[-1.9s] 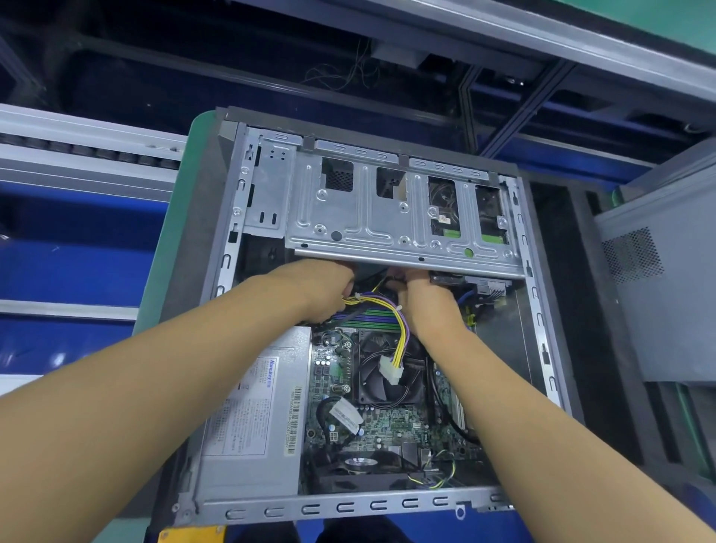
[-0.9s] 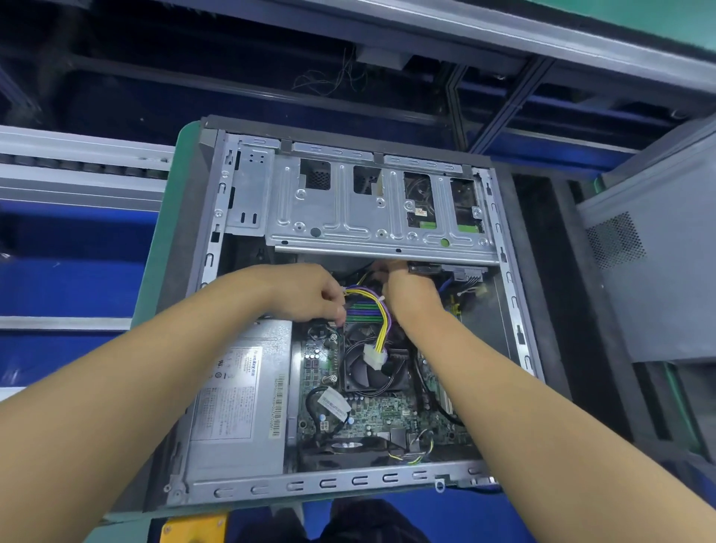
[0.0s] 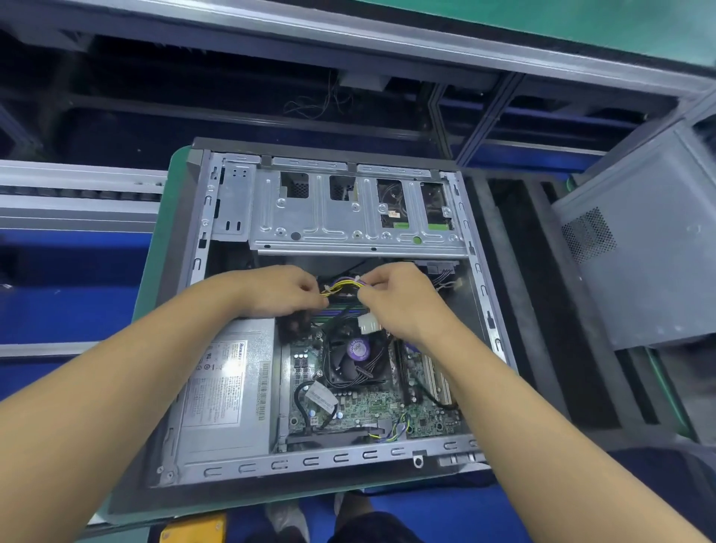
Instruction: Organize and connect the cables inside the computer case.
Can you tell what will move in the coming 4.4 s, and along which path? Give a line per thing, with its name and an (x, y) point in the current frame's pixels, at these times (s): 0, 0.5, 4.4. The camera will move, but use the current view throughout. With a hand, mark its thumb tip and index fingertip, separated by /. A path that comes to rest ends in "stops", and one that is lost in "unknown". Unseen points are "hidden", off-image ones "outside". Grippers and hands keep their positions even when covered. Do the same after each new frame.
left hand: (331, 300)/(314, 314) (345, 277)/(329, 293) unknown
right hand: (362, 287)/(355, 287) (370, 272)/(371, 263) (387, 313)/(391, 295)

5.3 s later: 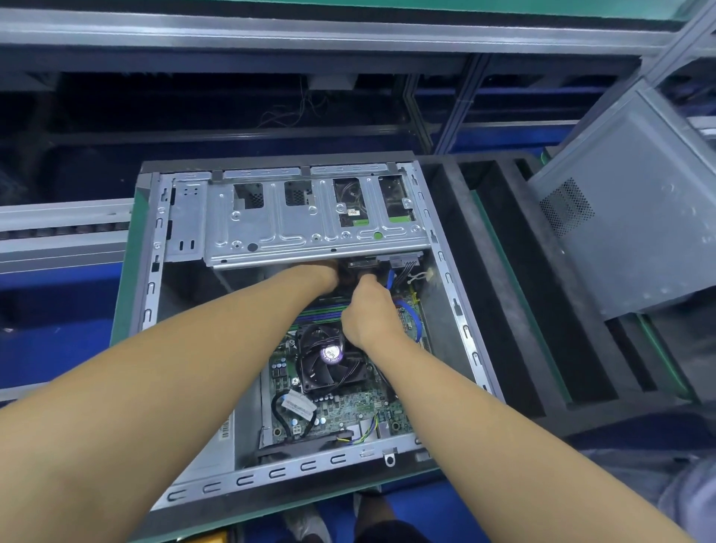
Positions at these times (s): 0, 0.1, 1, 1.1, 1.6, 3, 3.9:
black power cable bundle: hidden hidden hidden hidden hidden (349, 376) (339, 302)
left hand: (330, 271)/(327, 269) (329, 271)/(325, 269) (340, 271)/(334, 271) (335, 271)/(326, 273) (330, 278)/(319, 280) (281, 295)/(302, 289) (258, 324)/(255, 334)
right hand: (357, 311)/(362, 290) (355, 313)/(359, 291) (354, 312)/(352, 294) (354, 313)/(351, 298) (355, 311)/(340, 283) (400, 347)/(365, 320) (390, 309)/(383, 301)

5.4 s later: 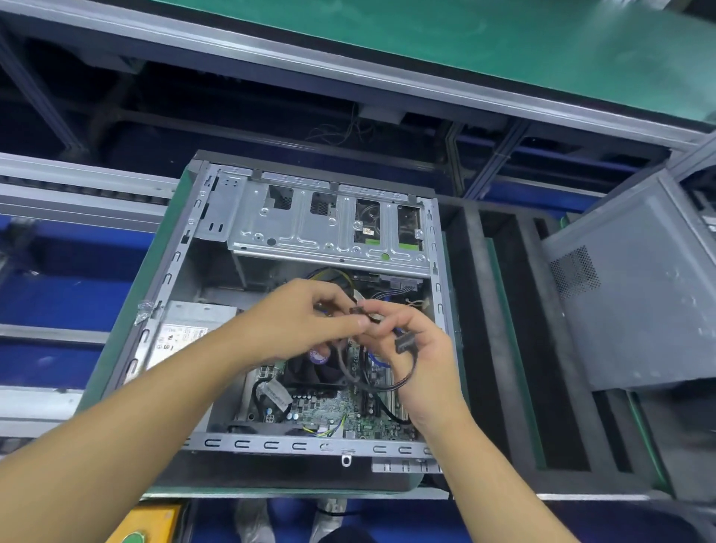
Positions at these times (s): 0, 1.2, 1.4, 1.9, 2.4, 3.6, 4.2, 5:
black power cable bundle: (364, 322) (329, 364) (331, 342) (303, 327) (314, 275) (352, 326) (337, 322) (334, 337)
blue SATA cable: (376, 359) (376, 359) (376, 359) (376, 359) (394, 326) (380, 318) (382, 331) (382, 331)
left hand: (363, 323)/(354, 325) (345, 359)/(332, 356) (325, 318)/(318, 327) (327, 277)/(323, 284) (303, 258)/(326, 254) (365, 346)/(392, 290) (345, 331)/(363, 294) (344, 390)/(353, 378)
right hand: (370, 332)/(369, 336) (336, 352)/(327, 356) (351, 364)/(341, 362) (389, 392)/(382, 359) (384, 374)/(387, 347) (380, 347)/(375, 336) (334, 426)/(334, 429) (368, 409)/(359, 400)

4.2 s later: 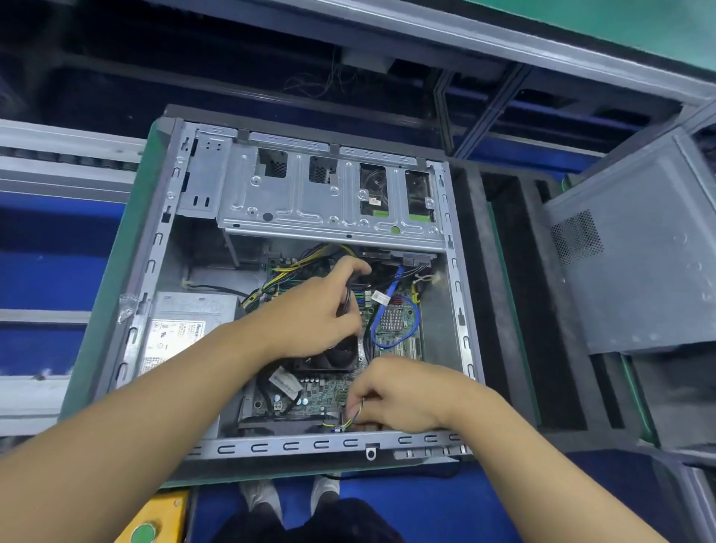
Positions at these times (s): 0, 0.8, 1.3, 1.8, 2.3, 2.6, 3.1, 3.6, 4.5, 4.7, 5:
black power cable bundle: (347, 305) (343, 319) (348, 315) (347, 315) (337, 309) (332, 311) (333, 309) (334, 308) (354, 296) (358, 293) (365, 289)
blue SATA cable: (394, 317) (394, 317) (394, 317) (394, 317) (394, 317) (394, 317) (394, 317) (394, 317) (384, 317) (393, 311) (411, 299)
left hand: (356, 314)/(375, 273) (356, 374)/(365, 361) (359, 358)/(364, 344) (362, 364)/(367, 346) (355, 354)/(359, 342) (354, 357)/(360, 343) (355, 358)/(358, 343) (353, 358)/(359, 343) (358, 307)/(336, 292) (341, 287)/(352, 264) (373, 288)/(362, 266)
right hand: (349, 412)/(349, 415) (379, 389)/(367, 379) (372, 382)/(367, 365) (376, 377)/(373, 376) (368, 379)/(355, 378) (369, 381)/(361, 381) (367, 383)/(361, 382) (367, 383)/(358, 383) (387, 320)/(380, 319) (391, 327)/(398, 312) (374, 337)/(368, 303)

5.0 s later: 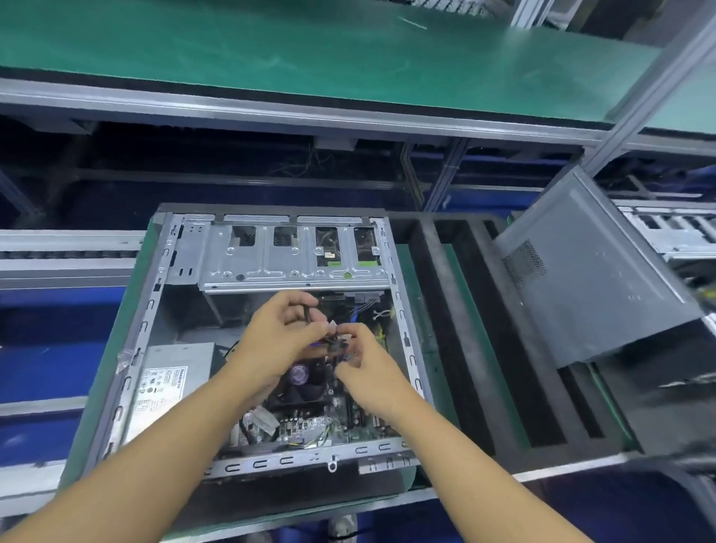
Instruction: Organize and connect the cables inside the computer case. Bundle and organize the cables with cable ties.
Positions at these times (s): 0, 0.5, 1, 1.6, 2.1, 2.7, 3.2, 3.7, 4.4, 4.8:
black power cable bundle: (321, 325) (325, 327) (326, 375) (312, 351) hidden hidden hidden hidden hidden hidden
left hand: (325, 323)/(315, 306) (301, 341)/(305, 338) (309, 414)/(322, 407) (300, 342)/(314, 344) (56, 412)/(67, 396) outside outside outside outside outside
right hand: (334, 366)/(326, 336) (363, 356)/(345, 347) (369, 360)/(342, 356) (344, 338)/(331, 340) (116, 393)/(77, 408) outside outside outside outside outside

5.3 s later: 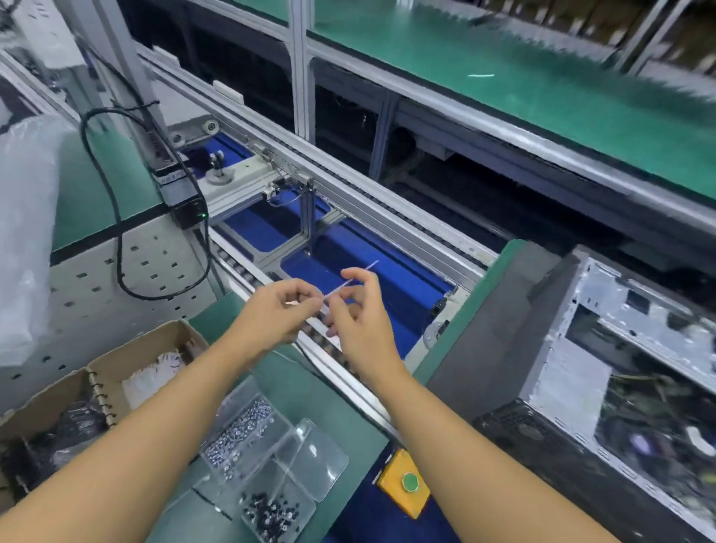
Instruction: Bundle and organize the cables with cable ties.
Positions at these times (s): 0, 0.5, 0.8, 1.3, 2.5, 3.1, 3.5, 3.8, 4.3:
black power cable bundle: hidden hidden hidden (676, 462) (696, 430) (700, 414) outside outside outside
white cable tie: (349, 281) (698, 363) outside outside outside outside outside outside outside
left hand: (319, 301)/(321, 306) (680, 363)/(682, 365) outside outside (700, 446)/(695, 420) (682, 411)/(695, 412) outside/(715, 429) outside outside
right hand: (331, 298)/(334, 278) (715, 367)/outside outside outside outside outside outside outside outside

